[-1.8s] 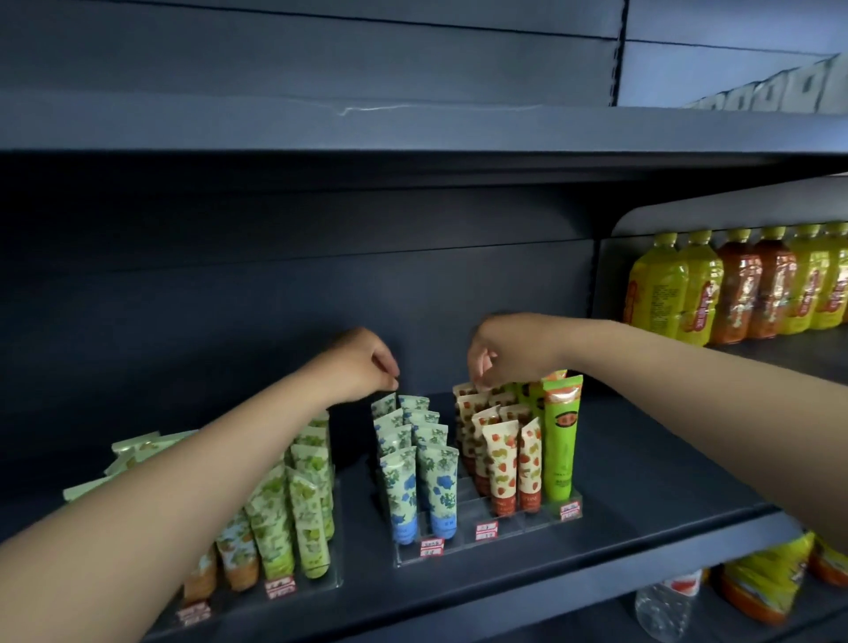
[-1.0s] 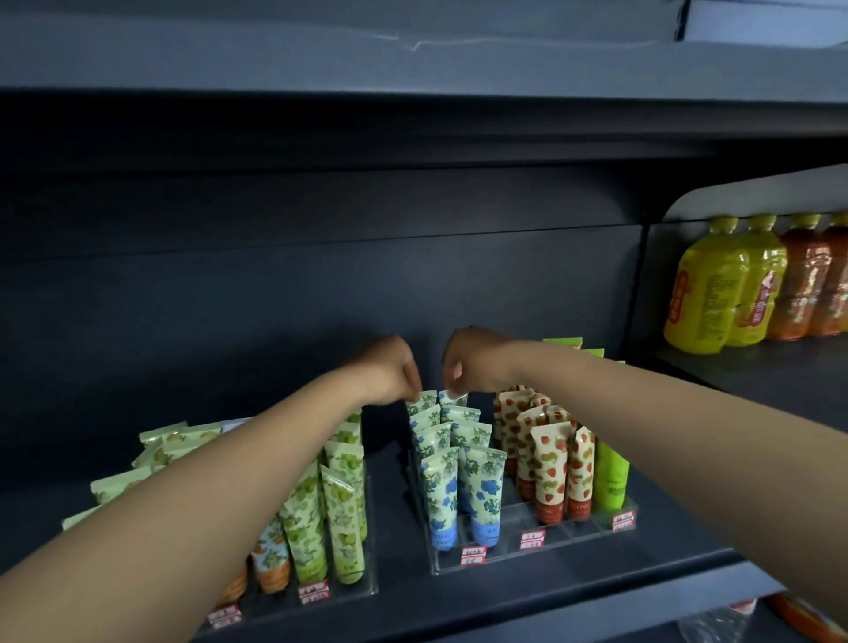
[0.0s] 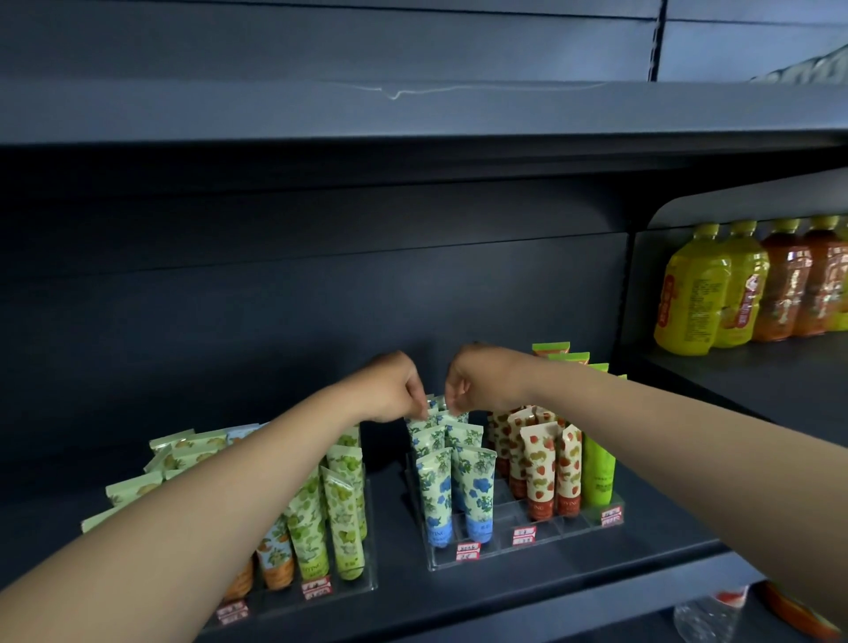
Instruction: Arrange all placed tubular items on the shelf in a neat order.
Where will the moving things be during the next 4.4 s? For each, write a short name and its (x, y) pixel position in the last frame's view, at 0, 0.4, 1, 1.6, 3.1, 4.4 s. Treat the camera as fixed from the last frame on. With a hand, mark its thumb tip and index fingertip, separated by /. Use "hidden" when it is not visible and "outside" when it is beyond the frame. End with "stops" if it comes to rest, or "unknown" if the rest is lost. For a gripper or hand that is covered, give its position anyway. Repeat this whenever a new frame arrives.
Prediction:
blueberry-print tube: (428, 444) (428, 444) (430, 443) hidden (428, 464) (428, 464)
left hand: (427, 413)/(430, 412) (439, 429)/(436, 427) (436, 431)/(436, 423) (443, 451)/(444, 448) (317, 413)/(318, 409) (316, 431)/(320, 432)
right hand: (447, 407)/(447, 408) (454, 424)/(460, 419) (462, 424)/(463, 423) (474, 447)/(475, 445) (339, 409)/(341, 407) (340, 424)/(342, 429)

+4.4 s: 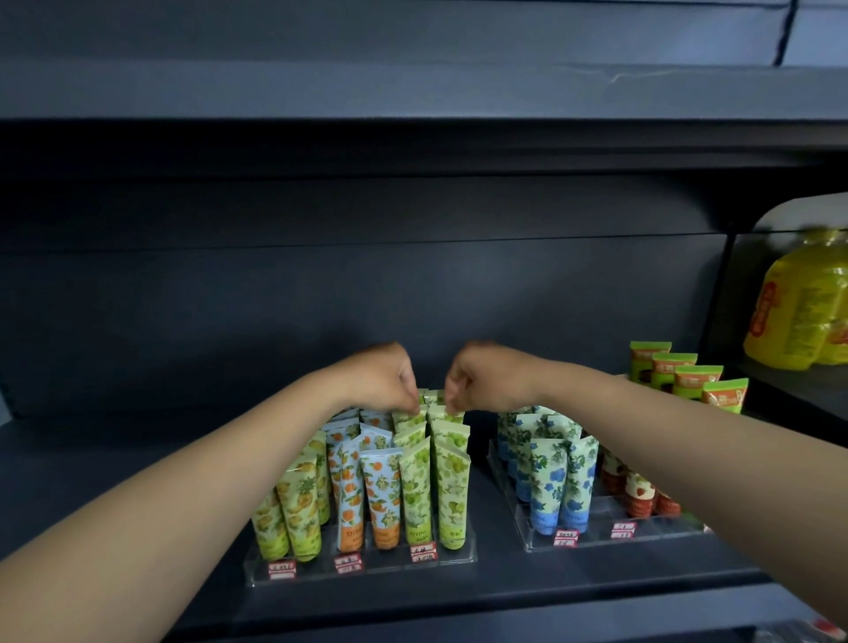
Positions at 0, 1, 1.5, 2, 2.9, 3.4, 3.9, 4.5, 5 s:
left hand: (419, 407)/(421, 409) (425, 425)/(420, 426) (429, 423)/(431, 423) (434, 447)/(417, 449) (435, 444)/(435, 443) (340, 386)/(343, 382) (356, 402)/(356, 404) (359, 396)/(364, 403) (358, 405)/(354, 407)
right hand: (444, 403)/(444, 408) (449, 423)/(448, 424) (447, 421)/(445, 422) (443, 452)/(446, 453) (456, 450)/(456, 454) (389, 387)/(385, 381) (371, 393)/(371, 396) (375, 394)/(377, 393) (372, 405)/(375, 406)

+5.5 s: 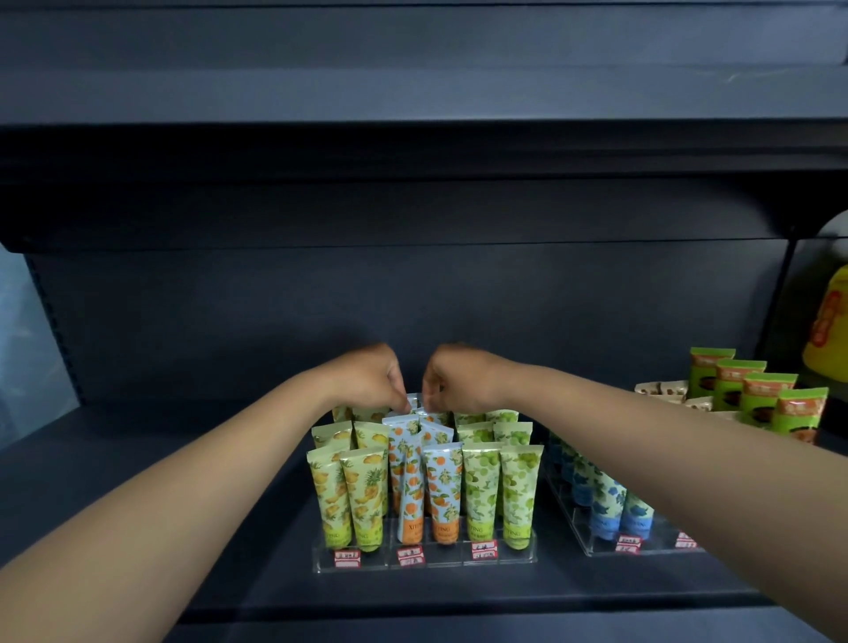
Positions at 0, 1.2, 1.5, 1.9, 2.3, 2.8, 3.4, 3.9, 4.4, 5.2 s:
left hand: (413, 406)/(409, 410) (413, 403)/(415, 407) (411, 413)/(414, 416) (408, 417)/(414, 421) (405, 417)/(411, 424) (412, 414)/(414, 419) (420, 411)/(414, 417) (432, 437)/(419, 439) (423, 429)/(415, 417) (417, 440)/(409, 442)
right hand: (423, 401)/(423, 404) (428, 406)/(432, 405) (424, 415)/(429, 415) (429, 423)/(435, 423) (427, 423)/(432, 423) (426, 409)/(423, 420) (431, 437)/(431, 437) (432, 450)/(430, 447) (432, 454)/(433, 447) (433, 442)/(441, 446)

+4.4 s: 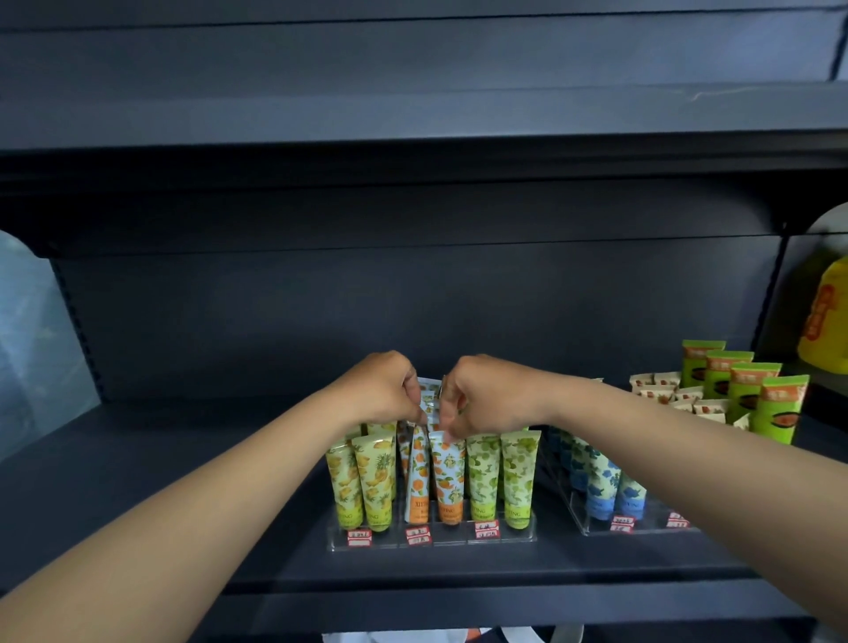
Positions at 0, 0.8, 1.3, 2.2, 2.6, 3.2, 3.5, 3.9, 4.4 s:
left hand: (429, 418)/(422, 407) (424, 428)/(417, 430) (417, 431)/(420, 427) (435, 436)/(433, 433) (429, 443)/(425, 439) (420, 386)/(421, 389) (419, 393)/(419, 392) (416, 398)/(420, 396) (419, 407)/(427, 400)
right hand: (437, 439)/(438, 434) (438, 429)/(446, 433) (437, 436)/(441, 436) (438, 426)/(437, 429) (432, 433)/(430, 443) (440, 398)/(438, 401) (442, 410)/(445, 413) (445, 421)/(452, 420) (445, 422)/(444, 420)

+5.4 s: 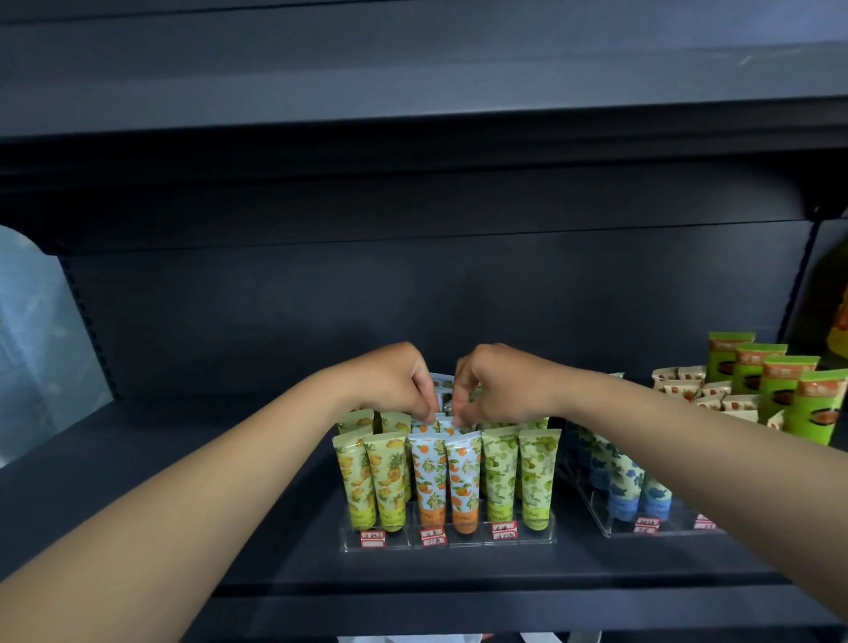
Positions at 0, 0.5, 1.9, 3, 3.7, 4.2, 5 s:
left hand: (439, 418)/(443, 414) (438, 415)/(443, 413) (438, 422)/(444, 416) (437, 420)/(443, 416) (431, 373)/(436, 374) (437, 388)/(444, 383) (436, 395)/(439, 390)
right hand: (449, 419)/(451, 424) (449, 418)/(449, 419) (451, 419)/(452, 415) (449, 427)/(459, 420) (461, 388)/(458, 393) (458, 402)/(452, 394) (451, 398)/(449, 401)

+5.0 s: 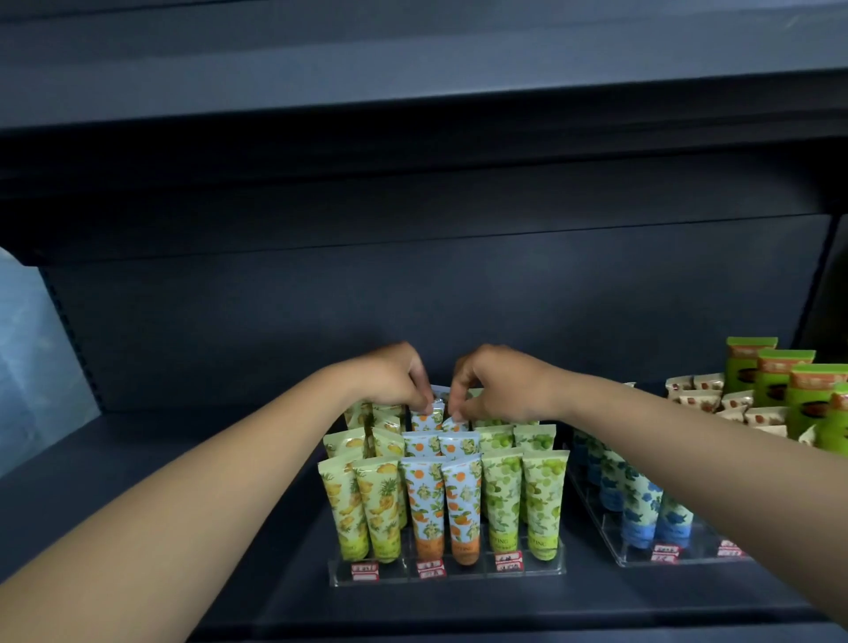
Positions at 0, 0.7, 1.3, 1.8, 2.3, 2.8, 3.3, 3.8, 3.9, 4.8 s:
orange-print light blue tube: hidden hidden hidden (437, 399) (436, 401) (428, 402) (419, 404) stops
left hand: (433, 410)/(436, 404) (430, 413)/(434, 413) (430, 418)/(435, 415) (434, 376)/(437, 373) (442, 389)/(446, 386) (432, 395)/(437, 396) (434, 404)/(437, 404) (432, 401)/(438, 403) (432, 402)/(436, 402) (430, 397)/(436, 389)
right hand: (448, 415)/(447, 418) (444, 410)/(449, 414) (438, 407)/(450, 413) (455, 369)/(450, 371) (447, 388)/(456, 386) (450, 392)/(449, 394) (447, 396)/(449, 394) (445, 394)/(444, 396) stops

